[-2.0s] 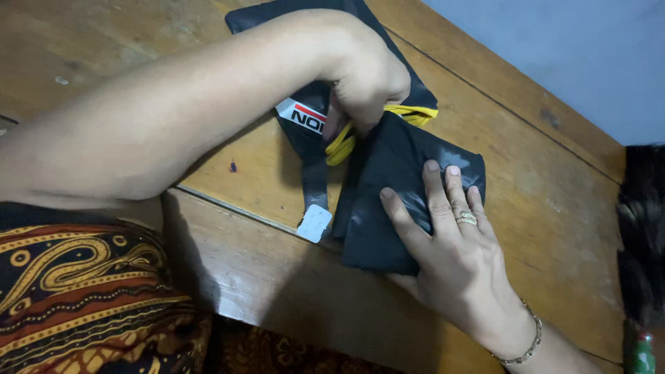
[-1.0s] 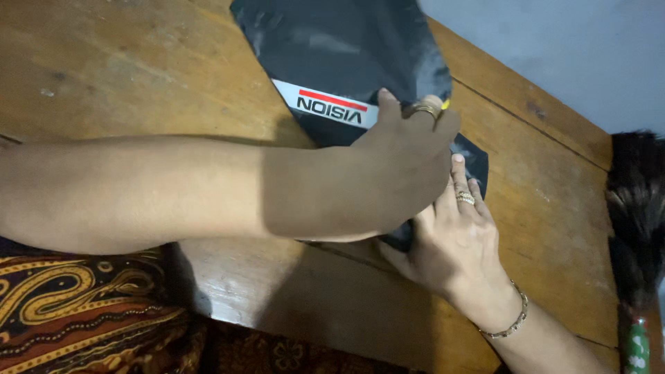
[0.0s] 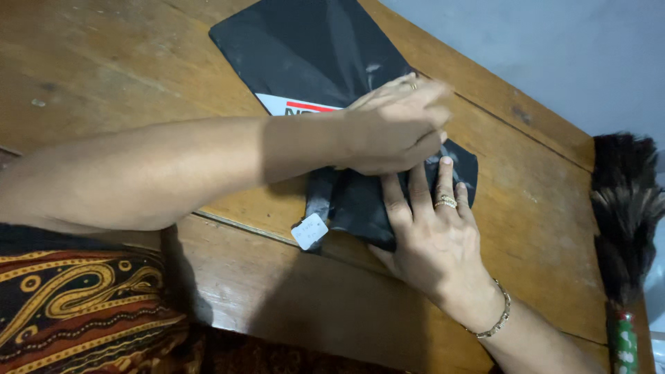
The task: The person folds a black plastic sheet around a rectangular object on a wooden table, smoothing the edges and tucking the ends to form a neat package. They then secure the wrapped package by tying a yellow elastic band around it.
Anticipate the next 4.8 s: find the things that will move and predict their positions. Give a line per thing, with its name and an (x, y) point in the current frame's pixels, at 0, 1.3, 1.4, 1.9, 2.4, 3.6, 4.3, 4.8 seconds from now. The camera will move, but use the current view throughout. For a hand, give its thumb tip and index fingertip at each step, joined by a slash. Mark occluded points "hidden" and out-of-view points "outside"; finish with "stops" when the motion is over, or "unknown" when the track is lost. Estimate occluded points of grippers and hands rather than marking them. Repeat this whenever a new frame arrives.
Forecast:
black VISION pouch with yellow zipper: (317, 68) (305, 43) (313, 47) (309, 32) (321, 69) (374, 65) (415, 51) (477, 42)
folded black plastic sheet: (387, 189) (394, 174) (394, 178) (388, 181) (399, 201) (413, 182) (453, 166) (481, 169)
left hand: (442, 140)/(423, 139) (368, 110)/(371, 108) (368, 114)/(369, 110) (352, 105)/(355, 112) (385, 211)/(415, 156) (327, 161)/(315, 162) (390, 154)/(422, 98) (384, 107)/(382, 90)
right hand: (375, 260)/(389, 174) (385, 258)/(397, 185) (394, 241)/(400, 190) (404, 229)/(380, 197) (406, 239)/(375, 200) (428, 218)/(425, 150) (452, 197)/(498, 137) (480, 182)/(535, 130)

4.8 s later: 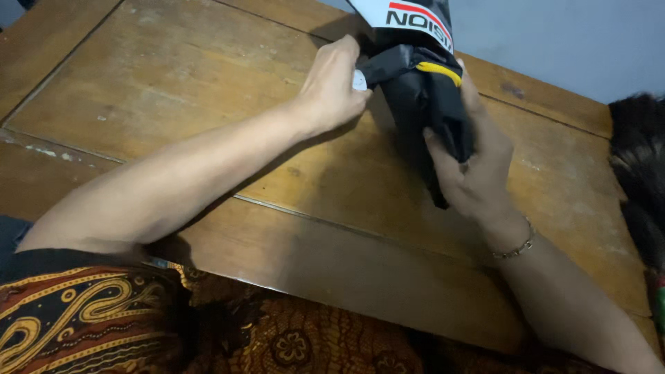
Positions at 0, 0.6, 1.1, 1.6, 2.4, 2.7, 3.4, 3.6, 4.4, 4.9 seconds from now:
black VISION pouch with yellow zipper: (410, 19) (448, 9) (433, 9) (398, 20) (411, 54) (412, 55) (390, 62) (376, 68) (363, 60) (355, 68)
folded black plastic sheet: (428, 119) (457, 112) (434, 116) (422, 119) (408, 136) (409, 137) (402, 128) (424, 124) (429, 113) (439, 121)
left hand: (358, 93)/(352, 78) (385, 65)/(377, 39) (377, 82)/(374, 73) (385, 120)/(372, 125) (377, 123)/(359, 124) (384, 124)/(382, 132) (396, 111)/(394, 128) (389, 120)/(392, 131) (373, 121)/(358, 132) (374, 126)/(376, 126)
right hand: (433, 133)/(461, 75) (475, 116)/(478, 108) (433, 128)/(509, 63) (423, 156)/(462, 91) (424, 168)/(419, 109) (410, 166)/(421, 107) (402, 146)/(402, 117) (398, 151)/(392, 129) (410, 158)/(407, 118) (404, 147)/(398, 122)

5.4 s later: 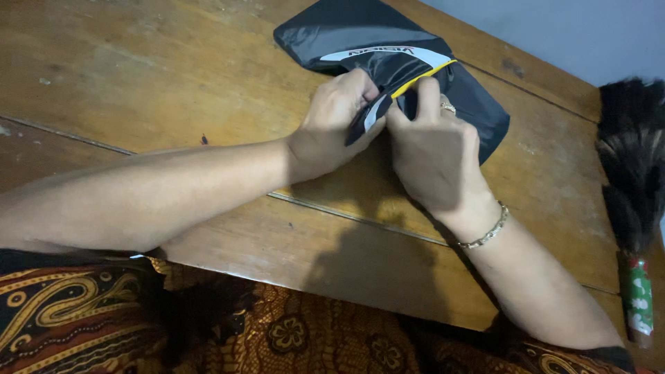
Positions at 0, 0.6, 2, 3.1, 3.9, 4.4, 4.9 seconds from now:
black VISION pouch with yellow zipper: (364, 44) (357, 46) (377, 24) (437, 34) (381, 14) outside outside
folded black plastic sheet: (459, 109) (463, 109) (423, 119) (371, 132) (362, 145) (339, 135) (327, 126)
left hand: (385, 116)/(369, 112) (379, 123)/(371, 120) (391, 72)/(403, 87) (361, 103)/(358, 36) (351, 84)/(369, 75) (329, 60)/(350, 74) (316, 75)/(310, 54)
right hand: (413, 134)/(401, 124) (391, 130)/(420, 117) (446, 90)/(452, 84) (434, 126)/(432, 76) (432, 92)/(419, 80) (389, 66)/(392, 76) (357, 38)/(356, 28)

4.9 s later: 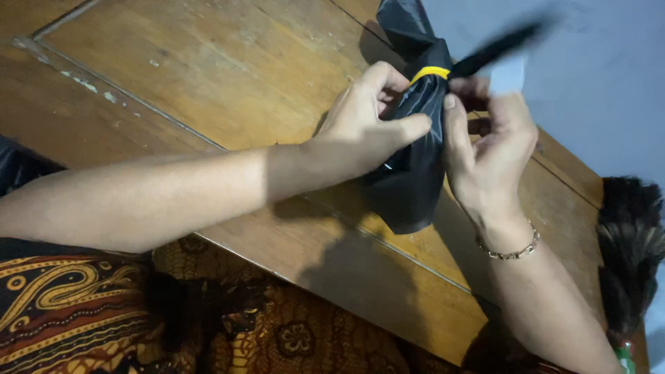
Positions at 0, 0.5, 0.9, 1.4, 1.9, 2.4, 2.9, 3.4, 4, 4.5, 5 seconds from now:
black VISION pouch with yellow zipper: (416, 44) (406, 53) (446, 56) (461, 60) (451, 48) (471, 65) (479, 69) (438, 54) (454, 33) (485, 26) (434, 26)
folded black plastic sheet: (410, 166) (400, 175) (404, 182) (387, 128) (393, 130) (400, 119) (413, 126) (409, 129) (421, 122) (457, 118) (414, 110)
left hand: (425, 126)/(413, 105) (420, 124)/(395, 117) (420, 142)/(393, 125) (417, 101)/(393, 98) (404, 73)/(386, 55) (420, 99)/(419, 49) (419, 110)/(393, 24) (423, 56)/(395, 27) (416, 19)/(422, 30) (445, 113)/(464, 68) (417, 104)/(401, 45)
right hand: (456, 103)/(456, 94) (447, 106)/(438, 85) (435, 115)/(444, 124) (410, 174)/(405, 148) (447, 135)/(462, 61) (424, 128)/(460, 65) (435, 125)/(432, 101) (479, 78)/(439, 73) (446, 117)/(458, 83) (510, 91)/(496, 66) (491, 78)/(538, 46)

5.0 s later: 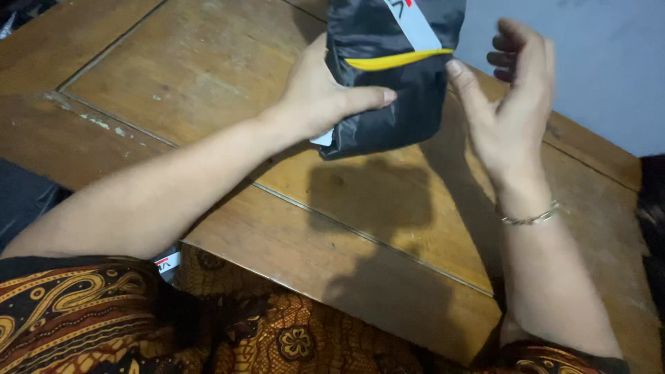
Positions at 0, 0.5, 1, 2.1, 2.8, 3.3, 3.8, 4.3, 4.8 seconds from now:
black VISION pouch with yellow zipper: (395, 26) (399, 41) (395, 39) (393, 32) (422, 34) (376, 53) (365, 40) (396, 40) (416, 56)
folded black plastic sheet: (390, 109) (383, 124) (380, 124) (385, 103) (388, 114) (403, 120) (400, 117) (369, 119) (369, 119)
left hand: (390, 103)/(369, 49) (393, 118)/(378, 77) (391, 112)/(373, 75) (379, 86)/(367, 45) (370, 88)/(373, 44) (402, 121)/(375, 107) (360, 91)/(356, 68) (380, 88)/(347, 32) (373, 94)/(354, 40)
right hand: (457, 68)/(500, 29) (429, 92)/(426, 81) (419, 102)/(421, 103) (453, 75)/(460, 55) (433, 90)/(440, 60) (385, 119)/(416, 73) (435, 84)/(457, 87) (380, 120)/(406, 67) (405, 102)/(458, 40)

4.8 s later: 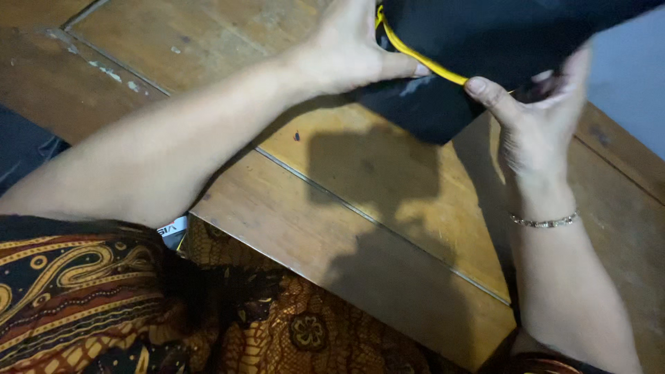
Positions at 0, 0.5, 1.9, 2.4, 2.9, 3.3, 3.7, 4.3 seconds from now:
black VISION pouch with yellow zipper: (494, 33) (506, 29) (547, 3) outside (566, 1) (567, 4) (520, 11) (495, 16)
folded black plastic sheet: (421, 102) (426, 99) (453, 113) (459, 103) (469, 107) (474, 109) (443, 104) (439, 104)
left hand: (430, 73)/(420, 5) (448, 66)/outside (458, 138)/(442, 74) (472, 142)/(449, 57) (471, 137)/(474, 70) (474, 135)/(477, 65) (458, 111)/(452, 72) (421, 83)/(434, 37)
right hand: (467, 87)/(555, 18) (454, 92)/(491, 54) (479, 77)/(478, 64) (515, 83)/(523, 78) (543, 61)/(535, 50) (528, 56)/(539, 63) (489, 96)/(480, 91) (555, 61)/(549, 53)

